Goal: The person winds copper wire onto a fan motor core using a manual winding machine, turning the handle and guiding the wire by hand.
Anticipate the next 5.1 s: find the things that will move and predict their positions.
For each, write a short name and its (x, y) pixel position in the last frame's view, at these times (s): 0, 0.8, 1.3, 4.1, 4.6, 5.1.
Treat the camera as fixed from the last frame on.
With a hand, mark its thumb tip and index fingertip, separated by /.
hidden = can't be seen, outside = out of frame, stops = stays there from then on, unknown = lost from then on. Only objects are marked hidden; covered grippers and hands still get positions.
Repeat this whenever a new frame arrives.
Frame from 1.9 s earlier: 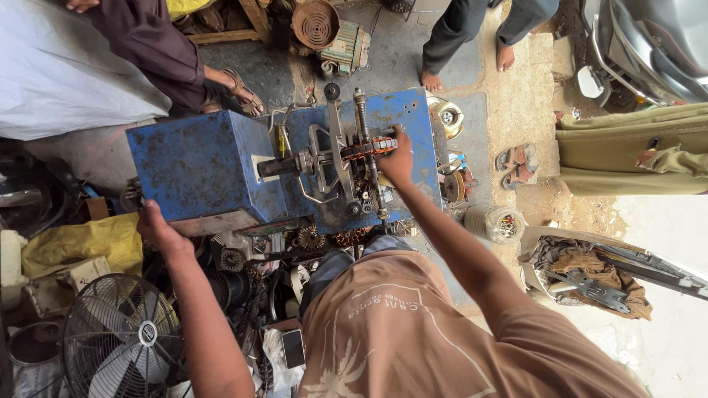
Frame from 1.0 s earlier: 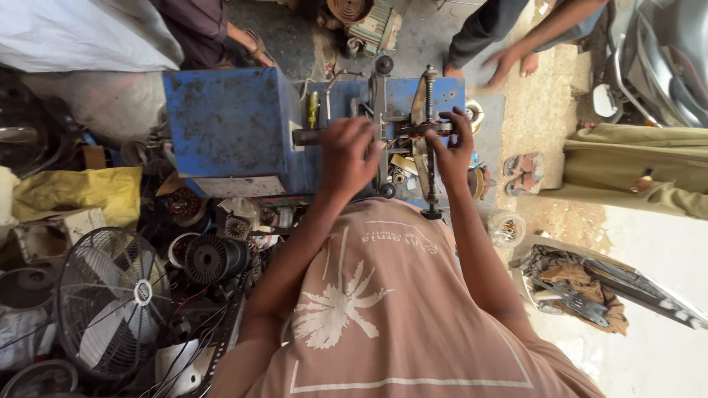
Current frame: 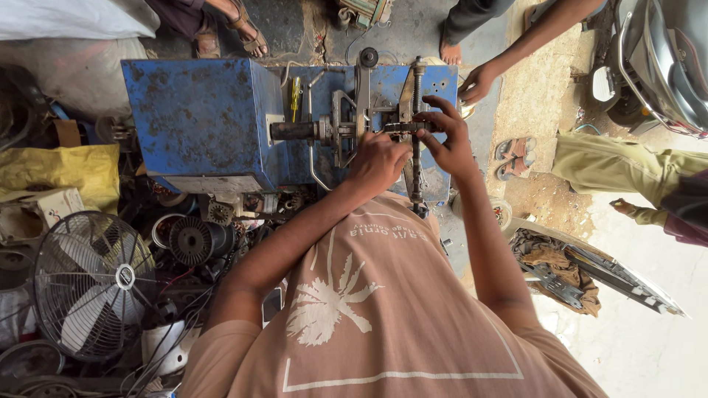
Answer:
copper-wound fan motor core on a shaft: (412, 126) (414, 128) (426, 129) (406, 121) (399, 127) (397, 125)
left hand: (411, 154)/(404, 157) (395, 160)/(395, 166) (405, 105)/(398, 108) (173, 109)/(152, 91) (117, 142)/(125, 141) (221, 201)/(211, 201)
right hand: (417, 131)/(417, 117) (414, 146)/(413, 143) (401, 161)/(408, 145) (443, 79)/(426, 83) (422, 89)/(411, 94) (406, 94)/(402, 99)

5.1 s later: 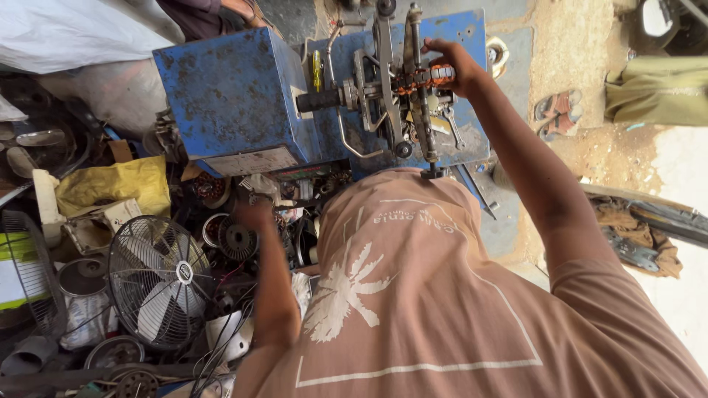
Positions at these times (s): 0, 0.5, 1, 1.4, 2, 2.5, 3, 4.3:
copper-wound fan motor core on a shaft: (424, 78) (423, 82) (424, 80) (425, 81) (427, 80) (443, 78) (445, 74) (431, 65)
metal handwheel of the winding machine: (167, 133) (167, 133) (167, 133) (166, 124) (168, 129) (195, 125) (201, 120) (170, 125)
left hand: (261, 183)/(251, 185) (335, 166)/(338, 167) (210, 179)/(211, 173) (177, 132)/(181, 120) (189, 131)/(193, 120) (213, 128)/(216, 119) (221, 124)/(226, 119) (204, 125)/(192, 117)
right hand: (430, 42)/(425, 52) (412, 63)/(421, 47) (415, 58)/(424, 41) (416, 60)/(419, 35) (419, 56)/(423, 30) (437, 55)/(438, 32) (441, 52)/(441, 31) (430, 43)/(430, 21)

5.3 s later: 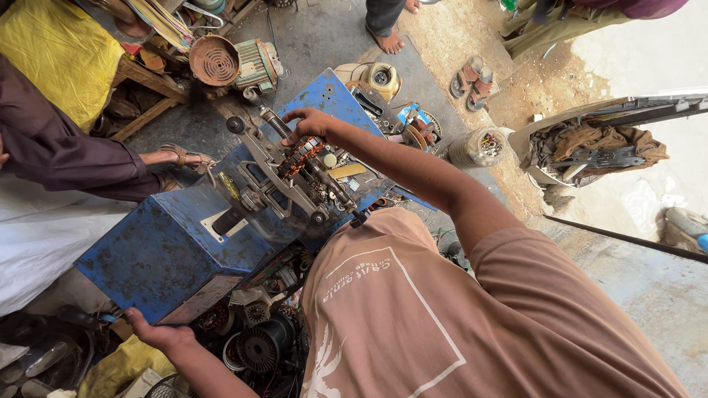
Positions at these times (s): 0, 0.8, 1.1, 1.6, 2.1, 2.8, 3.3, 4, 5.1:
copper-wound fan motor core on a shaft: (301, 156) (317, 154) (321, 153) (322, 153) (322, 154) (328, 154) (326, 147) stops
metal handwheel of the winding machine: (113, 318) (128, 304) (134, 299) (133, 300) (130, 302) (141, 299) stops
left hand: (129, 312)/(132, 300) (150, 301)/(151, 286) (150, 297)/(152, 282) (147, 297)/(148, 285) (145, 300)/(148, 283) (156, 295)/(158, 284) (157, 290)/(161, 284) (153, 291)/(173, 291) (155, 289)/(166, 285)
right hand: (285, 145)/(281, 125) (302, 141)/(301, 125) (304, 140)/(304, 126) (304, 138)/(304, 127) (305, 139)/(306, 127) (312, 139)/(312, 130) (311, 131)/(311, 128) (307, 130)/(309, 129) (313, 130)/(315, 126)

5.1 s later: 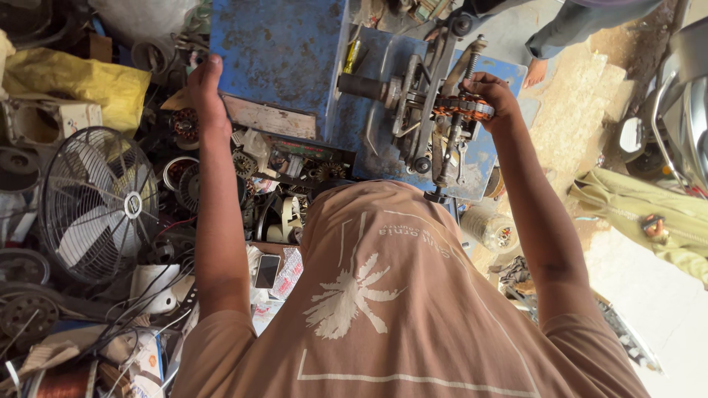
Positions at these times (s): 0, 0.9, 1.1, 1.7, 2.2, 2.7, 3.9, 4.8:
copper-wound fan motor core on a shaft: (464, 107) (444, 108) (444, 109) (445, 110) (444, 110) (443, 111) (440, 100) (440, 93)
metal handwheel of the winding machine: (195, 57) (185, 56) (185, 56) (184, 56) (182, 57) (176, 55) (185, 50) (181, 52)
left hand: (213, 61)/(220, 67) (204, 68)/(207, 53) (206, 69)/(208, 54) (207, 71)/(203, 55) (205, 71)/(200, 56) (200, 70)/(183, 57) (198, 63)/(194, 46) (194, 65)/(184, 44)
right hand: (468, 82)/(470, 80) (453, 84)/(457, 81) (451, 85)/(456, 82) (452, 86)/(456, 84) (451, 87)/(455, 84) (450, 86)/(454, 85) (446, 75)/(451, 73) (447, 74)/(452, 72)

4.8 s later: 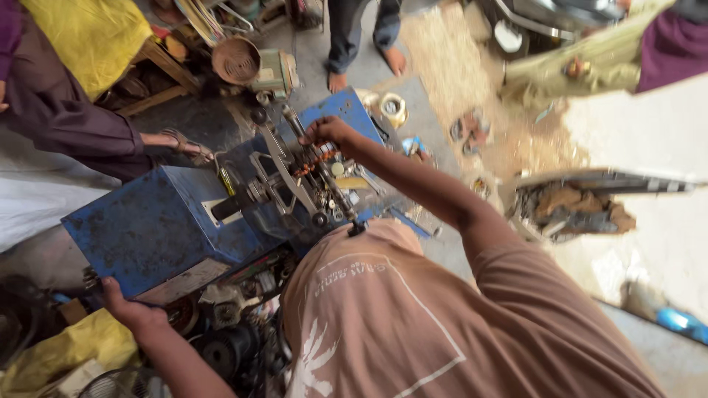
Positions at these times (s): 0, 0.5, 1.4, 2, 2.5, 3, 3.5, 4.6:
copper-wound fan motor core on a shaft: (314, 158) (320, 164) (299, 159) (301, 169) (344, 161) (334, 171) (333, 168) (338, 164)
left hand: (109, 282)/(100, 270) (111, 281)/(108, 268) (99, 280)/(98, 267) (93, 304)/(79, 315) (205, 248)/(196, 247) (313, 201)/(303, 181) (339, 209)/(336, 200) (311, 136)/(304, 131)
right hand: (304, 145)/(309, 140) (308, 148)/(314, 144) (310, 120)/(309, 119) (318, 174)/(322, 140) (332, 178)/(344, 155) (329, 172)/(335, 156) (342, 181)/(341, 172) (369, 146)/(365, 138)

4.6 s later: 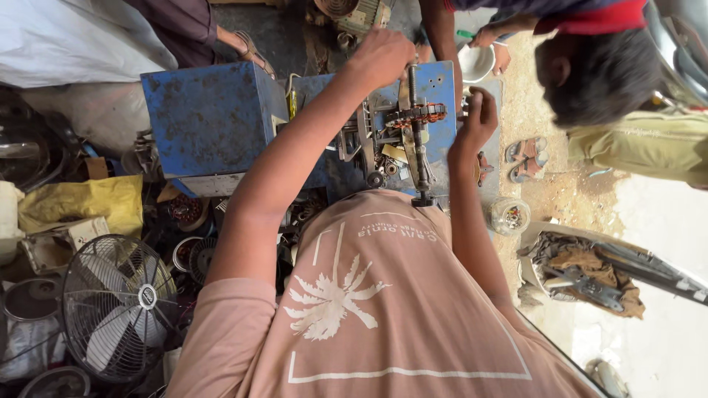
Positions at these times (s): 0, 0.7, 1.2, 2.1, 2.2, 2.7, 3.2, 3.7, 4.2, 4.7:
copper-wound fan motor core on a shaft: (416, 115) (418, 121) (401, 120) (401, 117) (407, 112) (394, 116) (390, 121) stops
left hand: (400, 75)/(394, 67) (399, 60)/(392, 69) (398, 54)/(400, 47) (345, 63)/(343, 32) (216, 96)/(196, 64) (141, 163)/(154, 142) (139, 168)/(148, 166) (147, 181)/(153, 186) (152, 173)/(157, 169) (255, 205)/(253, 203)
right hand: (458, 108)/(455, 97) (423, 126)/(429, 115) (413, 118)/(404, 113) (426, 68)/(416, 78) (439, 58)/(424, 74) (439, 77)/(433, 69) (373, 132)/(382, 109) stops

